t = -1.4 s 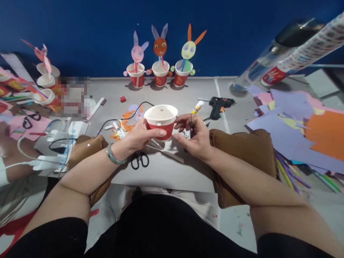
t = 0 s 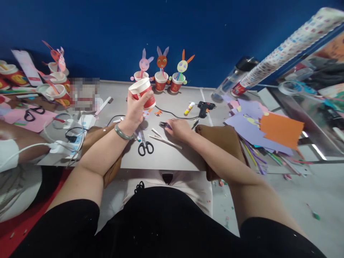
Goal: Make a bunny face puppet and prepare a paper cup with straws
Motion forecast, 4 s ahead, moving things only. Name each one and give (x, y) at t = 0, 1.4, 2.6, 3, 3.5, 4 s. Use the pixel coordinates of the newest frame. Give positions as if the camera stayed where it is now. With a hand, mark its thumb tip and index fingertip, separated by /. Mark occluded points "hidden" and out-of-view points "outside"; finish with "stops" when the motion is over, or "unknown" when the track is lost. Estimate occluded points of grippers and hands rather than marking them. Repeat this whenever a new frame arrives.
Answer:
red paper cup: (143, 94) (165, 112) (168, 113) stops
purple pen-like tool: (165, 125) (176, 122) stops
bunch of white straws: (164, 140) (205, 71) (233, 79) (200, 97) (188, 103) (186, 106)
left hand: (153, 92)/(146, 84) (172, 122)/(162, 103) (174, 123)/(164, 104) stops
right hand: (166, 128)/(167, 125) (187, 89)/(187, 94) (216, 88)/(212, 82) (187, 105)/(190, 103) (178, 107)/(176, 102) (174, 111)/(174, 109)

